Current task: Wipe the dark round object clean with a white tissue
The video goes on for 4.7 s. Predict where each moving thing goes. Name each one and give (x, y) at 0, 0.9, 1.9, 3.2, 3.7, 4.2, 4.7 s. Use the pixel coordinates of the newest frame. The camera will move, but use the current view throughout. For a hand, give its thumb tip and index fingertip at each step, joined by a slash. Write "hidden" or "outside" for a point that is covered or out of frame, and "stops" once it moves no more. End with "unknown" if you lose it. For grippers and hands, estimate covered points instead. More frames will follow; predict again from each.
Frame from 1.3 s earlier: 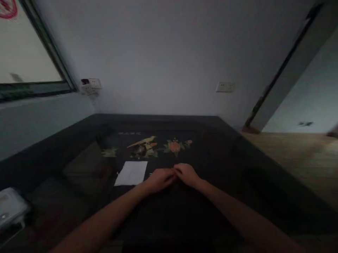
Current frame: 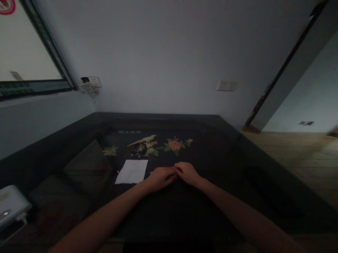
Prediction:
dark round glass object: (140, 150) (140, 150) (140, 150) (140, 150) (138, 149) (138, 149) (150, 152)
white tissue: (133, 171) (133, 171) (133, 171) (133, 171) (133, 171) (136, 171) (178, 162)
left hand: (174, 178)/(176, 179) (174, 177)/(176, 179) (174, 177)/(176, 179) (141, 143)/(143, 142) (142, 153)/(138, 142) (141, 153)/(136, 142) (153, 155)/(147, 146)
right hand: (174, 169)/(176, 174) (174, 169)/(176, 174) (174, 168)/(176, 174) (172, 168)/(176, 174) (158, 168)/(156, 170) (143, 175)/(143, 164) (183, 164)/(181, 158)

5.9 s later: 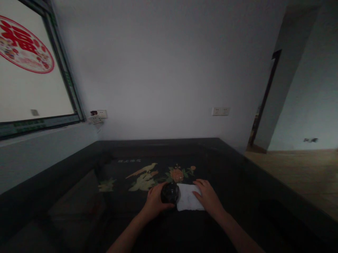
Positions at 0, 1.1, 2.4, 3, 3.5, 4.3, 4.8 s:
dark round glass object: (170, 194) (167, 186) hidden (169, 196) (172, 197) stops
white tissue: (190, 197) (190, 193) (170, 196) (176, 200) stops
left hand: (171, 207)/(168, 184) (174, 194)/(167, 177) (165, 189)/(173, 186) stops
right hand: (195, 191)/(192, 183) (193, 186)/(194, 185) (181, 207)/(170, 197) (177, 212)/(171, 203) (174, 218)/(169, 208) (179, 213)/(169, 203) (176, 222)/(169, 204)

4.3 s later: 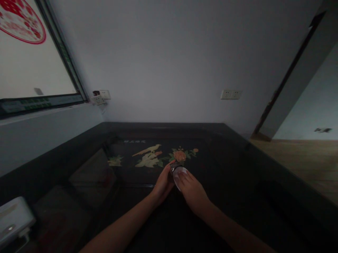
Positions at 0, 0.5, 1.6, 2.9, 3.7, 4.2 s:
right hand: (181, 185)/(172, 178) (178, 193)/(172, 178) (177, 187)/(173, 178) (175, 190)/(173, 179) (175, 190)/(173, 186) (177, 190)/(173, 180)

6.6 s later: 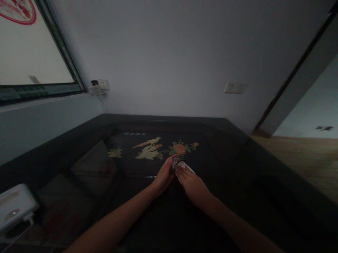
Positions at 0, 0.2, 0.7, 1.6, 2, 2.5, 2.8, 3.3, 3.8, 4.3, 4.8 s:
white tissue: (184, 167) (179, 171) (178, 172) (179, 174) (178, 168) (178, 174) (177, 174) (181, 169) (178, 176) (179, 170) (179, 171)
right hand: (183, 179)/(173, 172) (180, 180)/(174, 178) (177, 179)/(174, 178) (177, 177)/(174, 177) (179, 179)/(172, 172) (177, 180)/(173, 179) (177, 178)/(174, 180) (180, 179)/(175, 174) (177, 180)/(171, 173) (181, 182)/(171, 175) (182, 182)/(172, 178)

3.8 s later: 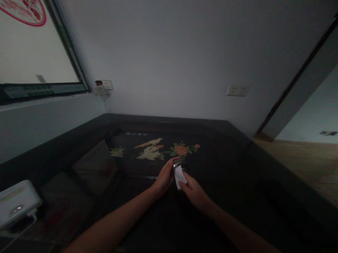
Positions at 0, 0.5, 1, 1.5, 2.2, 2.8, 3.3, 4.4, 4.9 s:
white tissue: (180, 177) (181, 171) (181, 173) (179, 179) (181, 173) (179, 177) (182, 170) (192, 169) (193, 170)
left hand: (174, 160)/(179, 158) (174, 161)/(180, 159) (175, 160)/(181, 159) (174, 160)/(180, 158) (175, 160)/(180, 158) (174, 161)/(180, 159) (174, 161)/(180, 159) (183, 172)/(184, 160) (182, 172)/(181, 157)
right hand: (179, 182)/(173, 174) (182, 183)/(173, 177) (183, 184)/(174, 179) (180, 181)/(174, 179) (183, 184)/(173, 178) (182, 182)/(174, 181) (180, 182)/(174, 176) (183, 171)/(184, 168) (182, 171)/(184, 166)

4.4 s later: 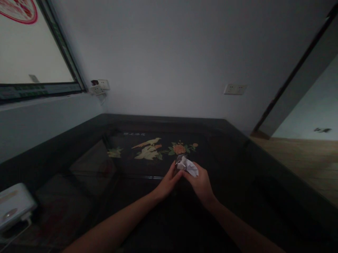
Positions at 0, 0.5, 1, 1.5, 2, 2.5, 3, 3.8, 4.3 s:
white tissue: (190, 168) (190, 168) (185, 171) (183, 165) (180, 171) (181, 168) (179, 174) (181, 171) (181, 172)
left hand: (181, 171)/(181, 159) (180, 170)/(179, 156) (175, 163)/(175, 152) (171, 159)/(175, 154) (171, 160)/(175, 153) (172, 160)/(177, 157) stops
right hand: (181, 170)/(182, 167) (180, 170)/(182, 165) (176, 176)/(176, 169) (181, 178)/(173, 170) (177, 177)/(174, 166) (181, 178)/(174, 170) (175, 181)/(173, 172) (182, 180)/(173, 173) (179, 175)/(174, 167)

